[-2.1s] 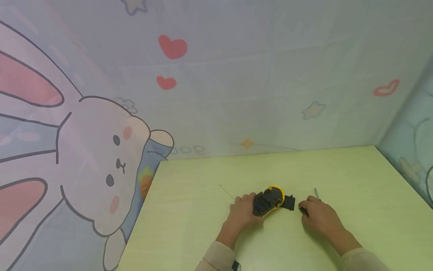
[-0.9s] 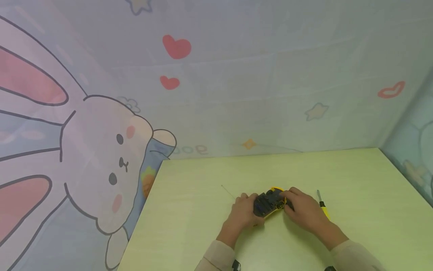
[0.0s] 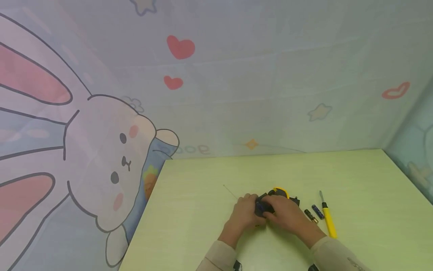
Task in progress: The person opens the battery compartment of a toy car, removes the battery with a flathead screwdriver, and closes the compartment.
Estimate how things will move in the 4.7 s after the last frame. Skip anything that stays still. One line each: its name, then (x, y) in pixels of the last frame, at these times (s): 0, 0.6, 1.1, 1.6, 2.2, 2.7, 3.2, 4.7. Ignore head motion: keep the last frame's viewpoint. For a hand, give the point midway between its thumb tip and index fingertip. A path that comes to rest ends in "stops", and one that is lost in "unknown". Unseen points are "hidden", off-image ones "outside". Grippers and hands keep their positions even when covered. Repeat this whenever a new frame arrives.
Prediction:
right hand: (259, 203) (260, 200) (257, 202) (256, 206) (257, 205) (257, 204) (259, 203) (269, 199)

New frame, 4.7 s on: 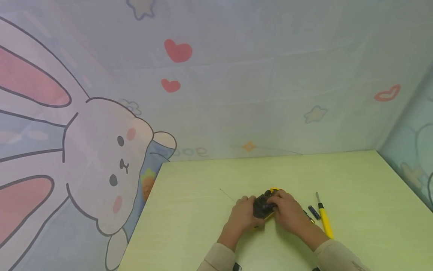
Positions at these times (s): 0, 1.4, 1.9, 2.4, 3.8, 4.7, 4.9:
dark blue battery: (269, 205) (297, 214) (296, 219) stops
right hand: (267, 201) (286, 206) (287, 214) (287, 214) (283, 196) stops

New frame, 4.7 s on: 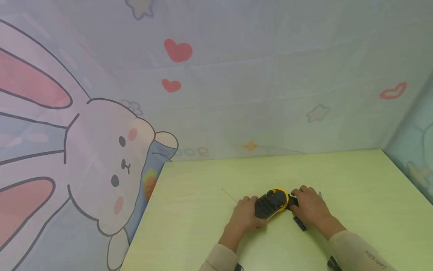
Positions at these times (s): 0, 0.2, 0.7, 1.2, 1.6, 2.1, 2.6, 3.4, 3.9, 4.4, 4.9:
black battery cover: (292, 202) (292, 201) (293, 201) (294, 192) (292, 188) (280, 190) (270, 201) (265, 204) stops
right hand: (285, 197) (286, 197) (288, 194) (289, 184) (286, 181) (276, 184) (267, 192) (262, 196) stops

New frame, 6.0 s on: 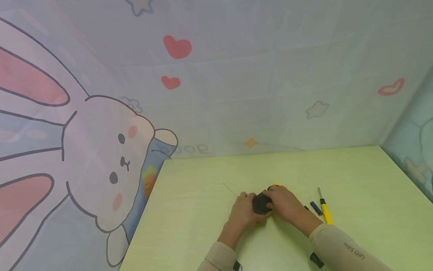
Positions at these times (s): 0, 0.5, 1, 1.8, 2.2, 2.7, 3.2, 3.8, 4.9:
right hand: (261, 196) (260, 196) (259, 198) (269, 186) (269, 186) (270, 186) (270, 186) (268, 189) (260, 189)

